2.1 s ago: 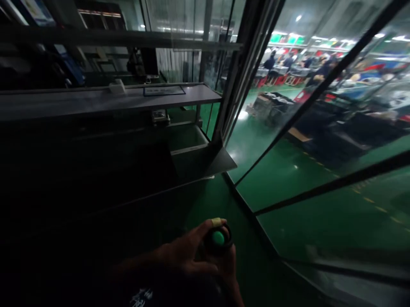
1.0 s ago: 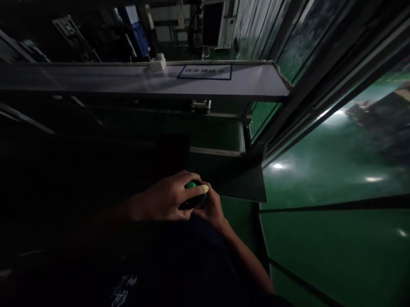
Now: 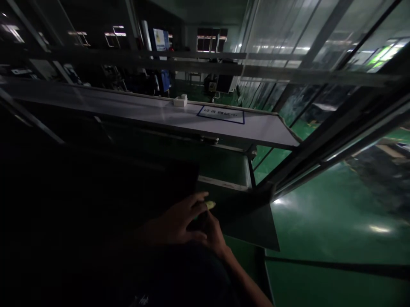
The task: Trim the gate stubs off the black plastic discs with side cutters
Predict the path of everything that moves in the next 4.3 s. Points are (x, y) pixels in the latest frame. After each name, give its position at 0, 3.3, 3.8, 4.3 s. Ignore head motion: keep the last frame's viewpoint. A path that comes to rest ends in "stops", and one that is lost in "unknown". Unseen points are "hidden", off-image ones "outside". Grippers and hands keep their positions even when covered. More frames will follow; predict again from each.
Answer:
clear drinking bottle: (197, 223) hidden (284, 226) (337, 297)

